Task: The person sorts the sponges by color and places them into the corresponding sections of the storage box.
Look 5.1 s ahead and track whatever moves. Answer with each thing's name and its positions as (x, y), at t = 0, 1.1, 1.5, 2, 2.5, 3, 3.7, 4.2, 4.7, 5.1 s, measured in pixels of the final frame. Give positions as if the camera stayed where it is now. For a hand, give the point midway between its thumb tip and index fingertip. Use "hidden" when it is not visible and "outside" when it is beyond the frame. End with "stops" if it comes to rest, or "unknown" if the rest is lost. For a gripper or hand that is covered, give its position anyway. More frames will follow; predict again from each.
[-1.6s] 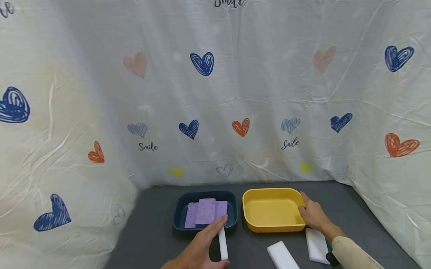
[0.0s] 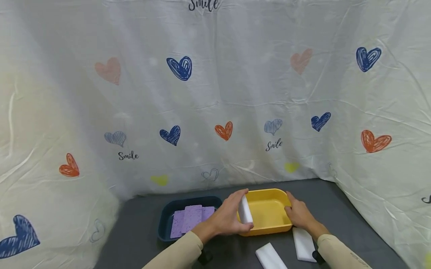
white sponge: (246, 210) (252, 208) (256, 210) (255, 214) (256, 217) (256, 216) (252, 214) stops
left hand: (238, 204) (242, 202) (245, 205) (244, 209) (244, 211) (245, 210) (247, 208) (248, 208) (250, 218) (254, 234)

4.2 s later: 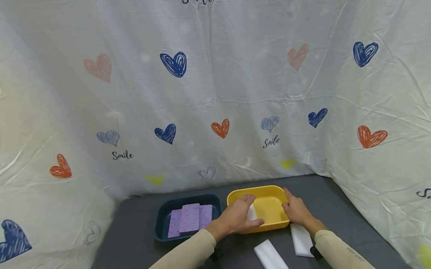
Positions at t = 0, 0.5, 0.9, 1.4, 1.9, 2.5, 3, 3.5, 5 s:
white sponge: (271, 256) (271, 256) (271, 256) (271, 256) (276, 260) (277, 260) (276, 260) (273, 257) (264, 221)
left hand: (246, 206) (248, 216) (252, 232) (258, 245) (257, 252) (260, 254) (259, 253) (259, 251) (250, 216)

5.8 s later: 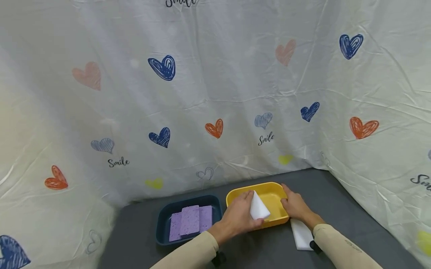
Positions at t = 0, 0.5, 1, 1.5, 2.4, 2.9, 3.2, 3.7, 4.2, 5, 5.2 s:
white sponge: (259, 207) (263, 206) (267, 203) (269, 203) stops
left hand: (245, 203) (249, 201) (253, 199) (255, 202) (257, 204) (257, 203) (258, 200) (256, 199) (256, 201) (261, 207) (265, 212)

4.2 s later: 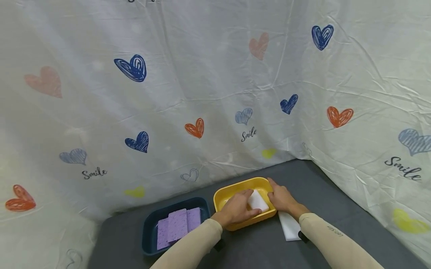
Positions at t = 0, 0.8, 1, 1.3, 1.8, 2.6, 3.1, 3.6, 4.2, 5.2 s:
white sponge: (290, 226) (290, 226) (290, 226) (290, 226) (290, 226) (290, 226) (290, 226) (293, 228) (294, 227) (294, 235)
left hand: (244, 198) (248, 205) (252, 209) (259, 219) (265, 230) (272, 229) (276, 224) (277, 221) (278, 220) (278, 230)

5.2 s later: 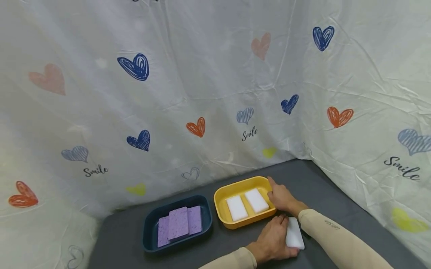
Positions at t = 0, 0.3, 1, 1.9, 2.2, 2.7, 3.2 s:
white sponge: (294, 234) (292, 239) (273, 245) (236, 208) (240, 199) (252, 195) (253, 201)
left hand: (279, 229) (277, 235) (259, 240) (224, 206) (229, 196) (239, 193) (239, 200)

